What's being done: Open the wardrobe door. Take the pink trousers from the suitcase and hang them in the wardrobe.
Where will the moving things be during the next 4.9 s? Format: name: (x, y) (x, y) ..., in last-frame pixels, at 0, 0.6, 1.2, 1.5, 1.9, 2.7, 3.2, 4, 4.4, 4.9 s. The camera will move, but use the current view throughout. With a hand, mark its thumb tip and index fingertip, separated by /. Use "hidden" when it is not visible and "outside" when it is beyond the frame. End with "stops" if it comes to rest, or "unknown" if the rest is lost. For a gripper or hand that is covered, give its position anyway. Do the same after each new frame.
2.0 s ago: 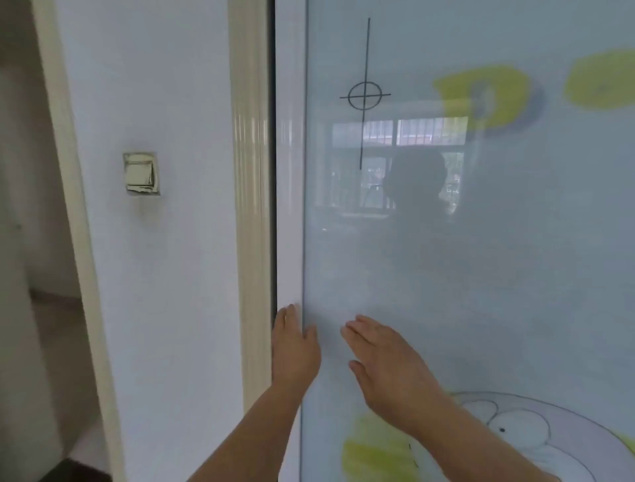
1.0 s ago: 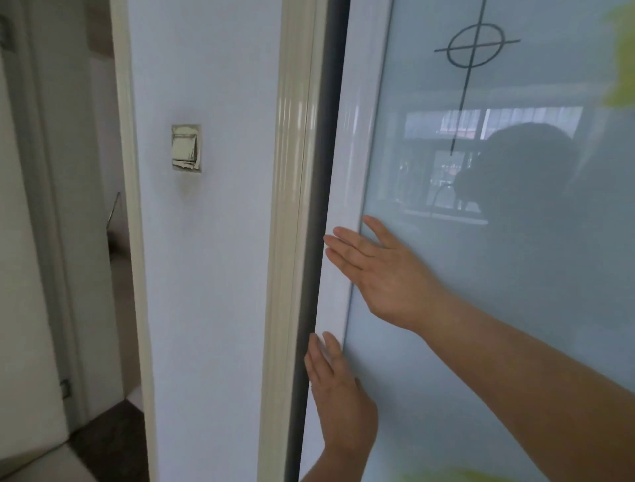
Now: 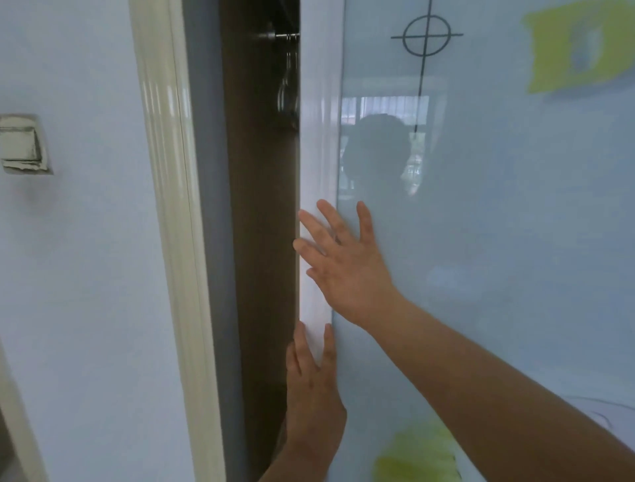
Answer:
light blue sliding wardrobe door: (476, 248) outside outside outside outside outside outside outside hidden hidden
left hand: (329, 383)/(324, 337) (425, 450)/(431, 365) (529, 443)/(531, 403) (605, 434)/(591, 420) outside outside outside outside outside outside
right hand: (305, 267)/(294, 232) (412, 276)/(419, 252) (542, 281)/(548, 255) (623, 288)/(623, 260) outside outside outside (634, 340)/(632, 351) (426, 399)/(426, 413) outside

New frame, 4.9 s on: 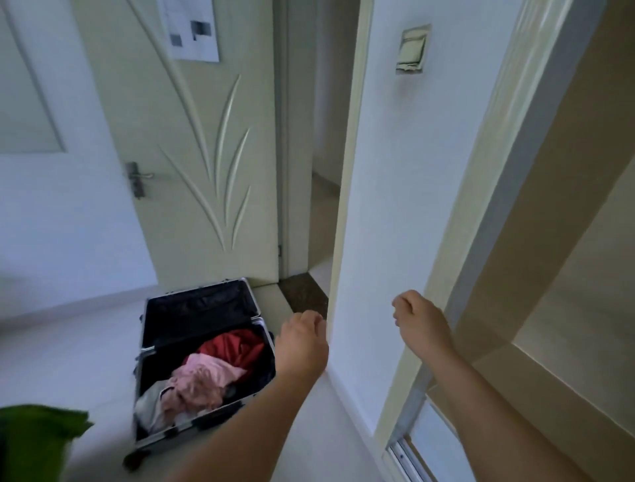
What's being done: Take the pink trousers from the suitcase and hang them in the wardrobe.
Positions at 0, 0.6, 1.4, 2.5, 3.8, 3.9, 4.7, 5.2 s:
pink trousers: (201, 383) (201, 383) (201, 383) (196, 384) (186, 359) (185, 357) (179, 328) (165, 228)
left hand: (318, 317)/(321, 323) (201, 275)/(207, 282) (152, 298)/(155, 301) (185, 391)/(184, 387) (187, 344)/(189, 346) (179, 336)/(181, 339) (173, 338)/(173, 322) (156, 232)/(156, 241)
right hand: (401, 301)/(395, 312) (268, 249)/(266, 259) (198, 278)/(196, 284) (208, 369)/(209, 365) (184, 327)/(180, 330) (195, 325)/(193, 323) (182, 296)/(180, 297) (171, 185)/(166, 184)

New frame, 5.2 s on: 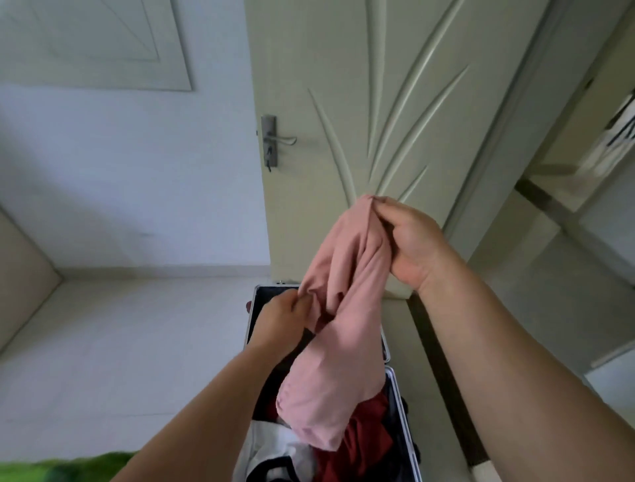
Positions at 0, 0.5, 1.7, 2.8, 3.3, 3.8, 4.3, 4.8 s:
pink trousers: (340, 323) (392, 293) (401, 300) (394, 311) (385, 371) (404, 468) hidden hidden
left hand: (308, 294)/(305, 312) (398, 225)/(386, 182) (358, 196)/(356, 189) (422, 154)/(386, 147) (277, 210)/(291, 204) (333, 232)/(358, 230) unknown
right hand: (365, 206)/(360, 207) (411, 139)/(406, 135) (388, 171)/(382, 191) (419, 246)/(416, 252) (508, 237)/(497, 225) outside/(630, 341) unknown

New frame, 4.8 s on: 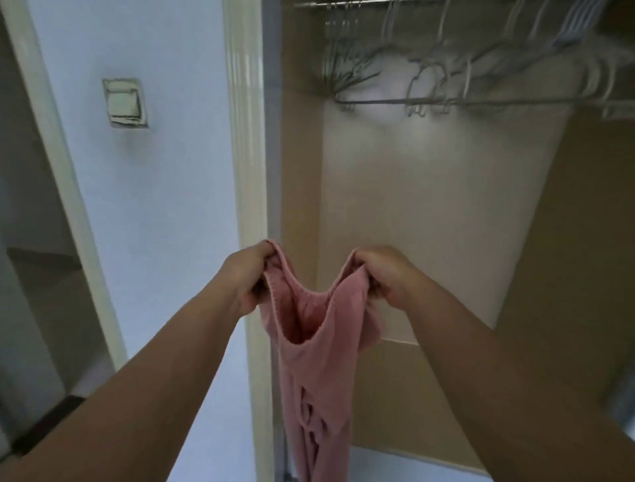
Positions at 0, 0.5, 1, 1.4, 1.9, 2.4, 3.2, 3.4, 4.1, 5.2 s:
pink trousers: (317, 363) (426, 290) (432, 214) (435, 196) (446, 190) (446, 187) (414, 236) (406, 240) (381, 253) (390, 251)
pale pink clothes hanger: hidden (506, 77) (506, 77) (506, 77) (496, 80) (524, 53) (491, 196) (490, 205) (479, 205) (480, 209)
left hand: (278, 251)/(285, 259) (415, 226)/(425, 225) (433, 153)/(444, 157) (437, 131)/(449, 129) (442, 130)/(452, 129) (444, 127)/(455, 127) (413, 184)/(420, 187) (407, 186)/(412, 192) (380, 189)/(382, 190) (393, 175)/(388, 176)
right hand: (355, 269)/(349, 270) (418, 219)/(410, 219) (443, 139)/(437, 146) (525, 66)/(525, 56) (531, 69)/(547, 56) (524, 55)/(528, 52) (493, 177)/(497, 171) (495, 180)/(485, 185) (492, 172)/(481, 177) (488, 180)/(478, 188)

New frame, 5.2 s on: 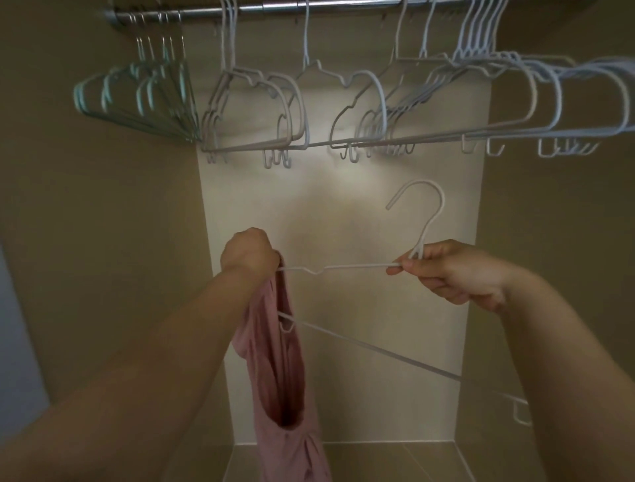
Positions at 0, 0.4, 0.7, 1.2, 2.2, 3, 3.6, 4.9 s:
pink trousers: (276, 383) (287, 392) (300, 376) (275, 387) (260, 405) (307, 380) (333, 364) (382, 340)
pale pink clothes hanger: (397, 308) (375, 321) (360, 309) (339, 282) (263, 293) (294, 291) (318, 266) (354, 219)
left hand: (269, 254)/(265, 254) (298, 261)/(294, 266) (336, 253)/(330, 257) (299, 248)/(305, 247) (212, 277)/(217, 271) (245, 268)/(253, 267) (257, 244)/(263, 247) (274, 189)/(275, 194)
right hand: (400, 261)/(388, 274) (368, 268)/(361, 279) (363, 259)/(355, 269) (355, 311)/(348, 303) (395, 341)/(378, 322) (374, 251)/(389, 261) (388, 243)/(393, 242) (469, 209)/(457, 198)

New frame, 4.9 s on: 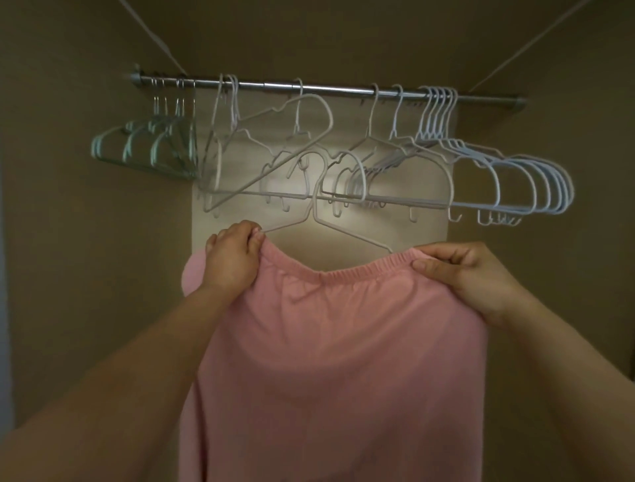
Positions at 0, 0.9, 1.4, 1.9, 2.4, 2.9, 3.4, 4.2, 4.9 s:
pink trousers: (337, 373) (339, 364) (354, 355) (338, 338) (381, 388) (437, 439) (432, 352) (349, 238) (346, 269)
pale pink clothes hanger: (322, 263) (326, 257) (323, 263) (318, 257) (343, 305) (386, 313) (373, 235) (339, 131) (339, 163)
pale pink clothes hanger: (258, 149) (263, 147) (256, 147) (229, 169) (227, 139) (170, 155) stops
white clothes hanger: (308, 171) (308, 171) (308, 171) (308, 171) (308, 171) (276, 173) (263, 164) (254, 158) (267, 161)
left hand: (257, 232)/(257, 236) (265, 195)/(257, 171) (302, 154)/(320, 131) (244, 199)/(262, 183) (293, 147)/(270, 69) (328, 191)/(335, 187) (289, 193)/(296, 193) (271, 200)/(281, 215) (279, 205)/(302, 194)
right hand: (411, 264)/(402, 254) (414, 258)/(402, 246) (413, 259)/(400, 251) (415, 257)/(402, 248) (458, 292)/(440, 282) (499, 291)/(481, 280) (460, 195)/(457, 192) (364, 68)/(386, 56) (361, 114)/(376, 108)

